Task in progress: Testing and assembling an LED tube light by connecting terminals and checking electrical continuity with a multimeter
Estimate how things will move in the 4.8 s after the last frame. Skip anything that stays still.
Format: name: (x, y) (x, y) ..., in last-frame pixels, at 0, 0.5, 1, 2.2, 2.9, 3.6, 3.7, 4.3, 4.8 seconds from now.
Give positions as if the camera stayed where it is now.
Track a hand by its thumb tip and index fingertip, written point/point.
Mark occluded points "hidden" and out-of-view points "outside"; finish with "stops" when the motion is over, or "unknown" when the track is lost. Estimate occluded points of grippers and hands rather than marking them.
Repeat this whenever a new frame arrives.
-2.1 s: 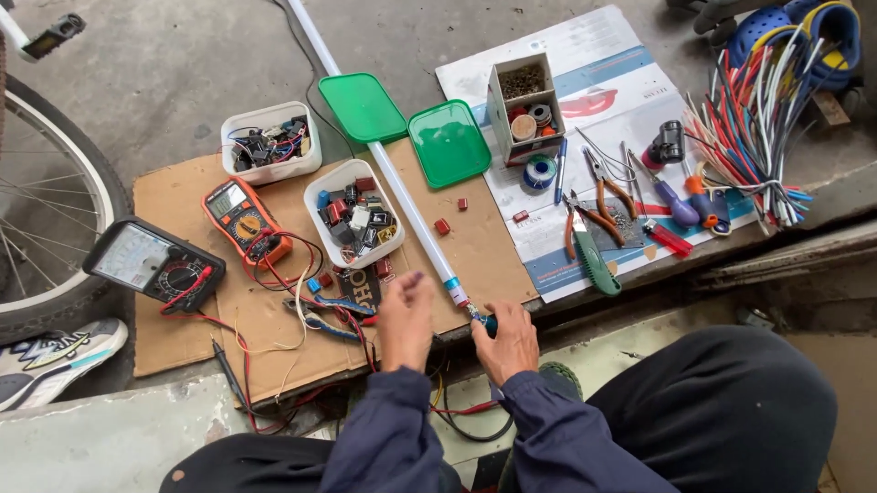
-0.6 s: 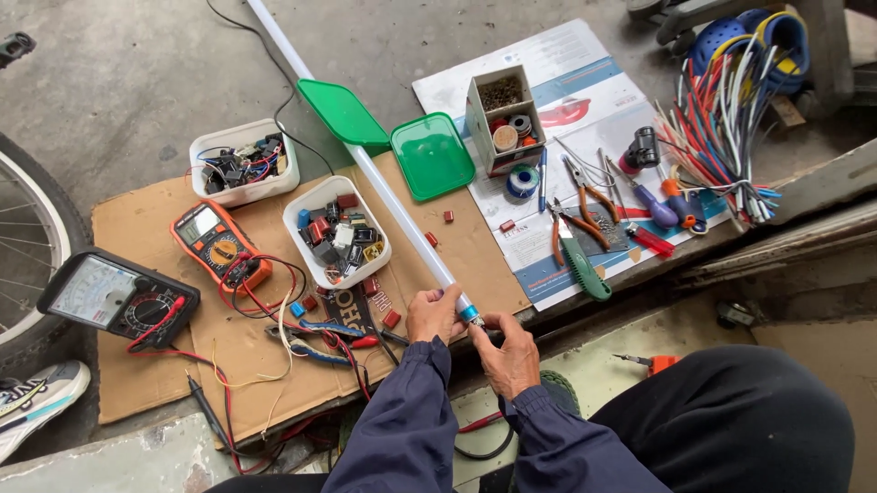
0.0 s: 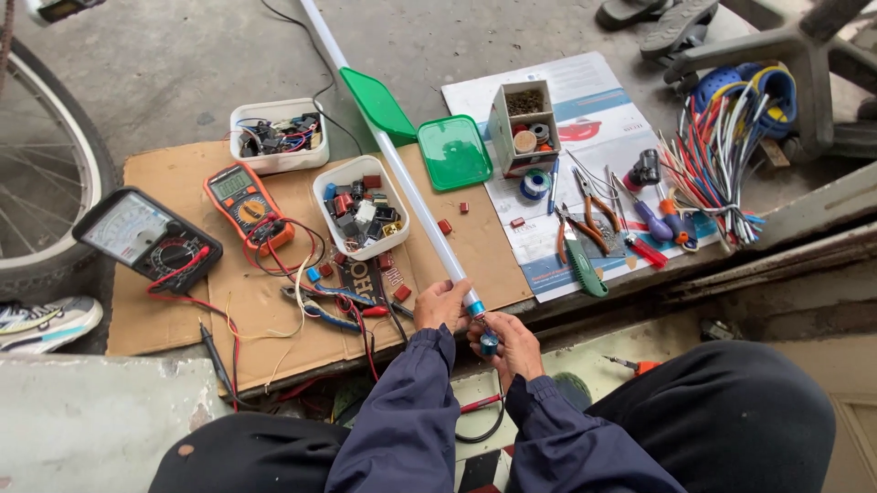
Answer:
white LED tube light: (391, 153) (397, 170) (398, 173) (406, 184) stops

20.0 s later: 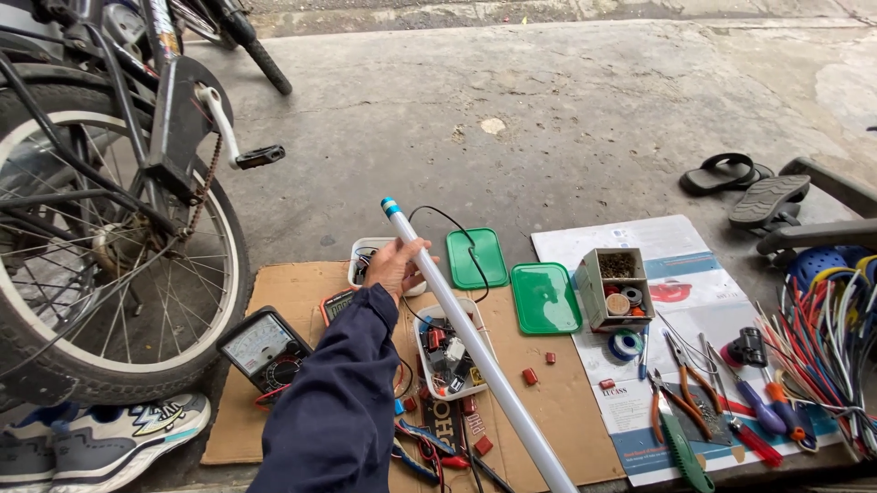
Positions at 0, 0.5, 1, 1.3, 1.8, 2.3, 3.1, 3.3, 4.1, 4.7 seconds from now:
white LED tube light: (477, 345) (480, 341) (481, 329) (478, 309) (490, 298) (545, 343) (574, 362) (572, 367) (500, 338) (472, 344)
left hand: (426, 240)/(416, 235) (464, 286)/(452, 280) (476, 307)/(472, 302) (494, 312)/(489, 308) (519, 314)/(510, 308) (514, 292)/(497, 279) (494, 280)/(485, 276) (485, 277)/(473, 275) (590, 418)/(581, 412) (569, 421)/(559, 412)

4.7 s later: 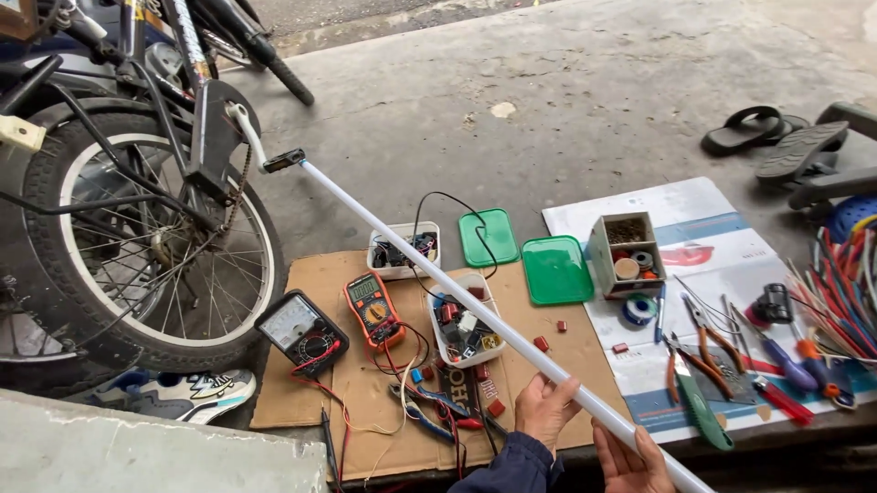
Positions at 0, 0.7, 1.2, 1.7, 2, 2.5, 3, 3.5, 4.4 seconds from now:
white LED tube light: (482, 312) (459, 297) (448, 284) (479, 310) stops
left hand: (576, 378)/(569, 373) (573, 395)/(570, 402) (554, 391)/(554, 395) (574, 405)/(560, 398) stops

